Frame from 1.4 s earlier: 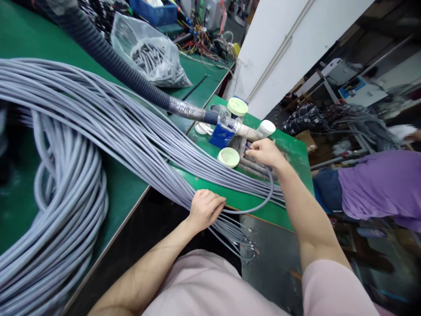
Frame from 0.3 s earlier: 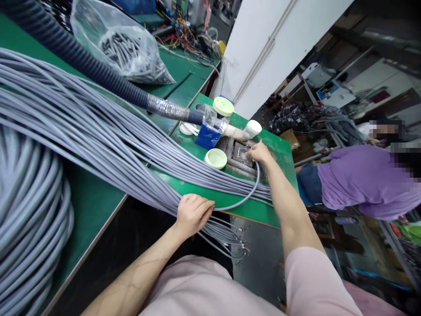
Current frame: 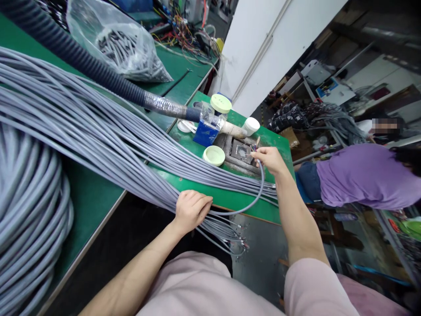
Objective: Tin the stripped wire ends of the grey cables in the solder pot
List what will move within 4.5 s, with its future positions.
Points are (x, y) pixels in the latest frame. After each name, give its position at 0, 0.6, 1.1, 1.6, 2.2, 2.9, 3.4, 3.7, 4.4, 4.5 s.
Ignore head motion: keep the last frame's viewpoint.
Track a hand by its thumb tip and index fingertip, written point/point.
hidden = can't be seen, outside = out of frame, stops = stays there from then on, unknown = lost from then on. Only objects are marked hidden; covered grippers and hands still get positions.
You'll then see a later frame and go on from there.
grey cable with stripped ends: (245, 209) (252, 231) (255, 236) (254, 236) (245, 258) (258, 203) hidden hidden hidden hidden
grey cable with stripped ends: hidden hidden hidden hidden hidden hidden (275, 256) (231, 271) (231, 284) (230, 287)
left hand: (210, 201)/(213, 199) (210, 201)/(213, 200) (210, 201)/(213, 200) (211, 201)/(213, 200) (217, 201)/(219, 199) (238, 200)/(234, 199) (236, 229)/(237, 220) (243, 238)/(242, 237) (251, 239)/(246, 236) (251, 236)/(247, 230)
right hand: (249, 153)/(256, 159) (256, 186)/(257, 192) (254, 191)/(248, 198) (252, 191)/(246, 198) (273, 227)/(270, 236) (239, 225)/(227, 213) (297, 234)/(282, 228) (234, 253)/(229, 261) (244, 244)/(234, 252) (245, 241)/(233, 248)

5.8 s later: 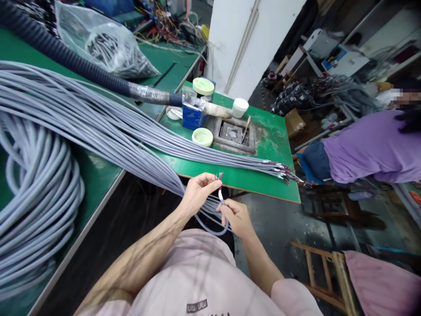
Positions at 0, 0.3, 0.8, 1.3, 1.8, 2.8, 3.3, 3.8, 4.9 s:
grey cable with stripped ends: (212, 233) (222, 223) (229, 226) (236, 224) (221, 222) (223, 180) (230, 173) (235, 171) (238, 205)
left hand: (223, 181)/(216, 184) (221, 187)/(220, 188) (232, 202)/(229, 204) (227, 196)/(223, 199) (214, 174)/(212, 179) (198, 173)/(201, 171) (196, 173)/(200, 169) (196, 174)/(201, 168) (214, 180)/(216, 174)
right hand: (220, 206)/(216, 212) (225, 201)/(217, 197) (235, 201)/(222, 197) (231, 198)/(225, 196) (216, 172)/(213, 176) (204, 133)/(206, 136) (234, 127)/(237, 132) (237, 131)/(239, 134) (240, 164)/(246, 176)

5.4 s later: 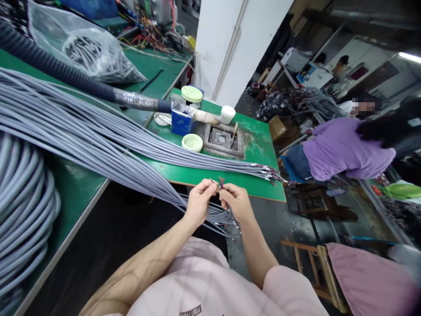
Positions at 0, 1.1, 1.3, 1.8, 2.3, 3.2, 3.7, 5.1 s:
grey cable with stripped ends: (227, 234) (213, 235) (210, 237) (208, 238) (208, 241) (204, 239) (201, 240) (207, 229)
left hand: (217, 184)/(216, 190) (227, 202)/(224, 204) (226, 201)/(224, 204) (224, 201)/(223, 206) (227, 208)/(223, 207) (205, 198)/(207, 196) (199, 196)/(197, 187) (207, 200)/(198, 188)
right hand: (219, 190)/(219, 196) (222, 184)/(220, 190) (224, 179)/(223, 185) (219, 187)/(219, 190) (229, 180)/(230, 186) (208, 185)/(206, 187) (205, 182)/(203, 182) (201, 182)/(206, 186)

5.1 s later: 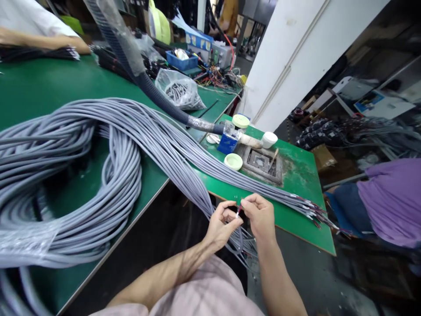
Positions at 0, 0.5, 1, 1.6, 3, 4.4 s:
grey cable with stripped ends: (241, 250) (235, 253) (250, 251) (259, 200) (262, 183) (260, 222)
left hand: (243, 219)/(235, 204) (236, 210)/(229, 195) (232, 197)/(228, 185) (227, 194)/(230, 188) (227, 194)/(229, 183) (228, 195)/(232, 196)
right hand: (242, 200)/(245, 205) (252, 201)/(253, 205) (246, 208)/(242, 199) (265, 156)/(259, 157) (269, 142)/(266, 145) (259, 185)/(253, 180)

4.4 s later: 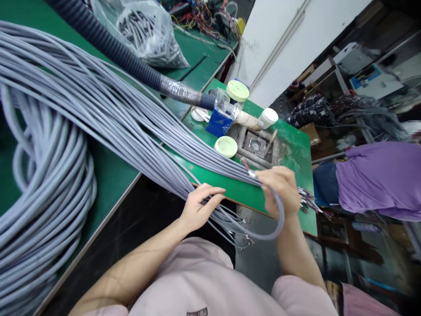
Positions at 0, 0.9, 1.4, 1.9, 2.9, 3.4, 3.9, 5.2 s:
grey cable with stripped ends: (263, 237) (230, 276) (230, 281) (229, 280) (237, 266) (248, 179) hidden hidden
grey cable with stripped ends: hidden hidden hidden hidden hidden (230, 242) (277, 226) (218, 260)
left hand: (221, 195)/(225, 194) (229, 222)/(236, 235) (229, 221)/(233, 237) (230, 221)/(226, 243) (244, 227)/(244, 220) (253, 185)/(254, 181) (247, 221)/(245, 221) (229, 206)/(222, 211)
right hand: (261, 185)/(255, 180) (230, 253)/(217, 258) (231, 255)/(219, 259) (231, 255)/(220, 259) (260, 248)/(255, 241) (241, 255)/(237, 246) (319, 232)/(306, 210) (225, 236)/(214, 235)

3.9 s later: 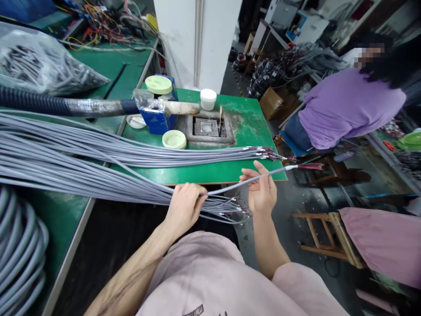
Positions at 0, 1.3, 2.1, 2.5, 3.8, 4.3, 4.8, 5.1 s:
grey cable with stripped ends: (230, 187) (184, 237) (183, 220) (182, 219) (189, 210) (194, 218) (195, 225) (194, 227)
left hand: (205, 195)/(205, 196) (170, 189)/(173, 197) (155, 223)/(161, 222) (155, 224)/(164, 220) (170, 202)/(170, 204) (185, 203)/(186, 204) (184, 201)/(186, 201) (183, 199)/(188, 200)
right hand: (262, 175)/(251, 163) (190, 216)/(183, 221) (188, 221)/(183, 220) (187, 220)/(181, 219) (190, 211)/(182, 198) (187, 206)/(181, 204) (186, 204)/(180, 200) (188, 201)/(182, 203)

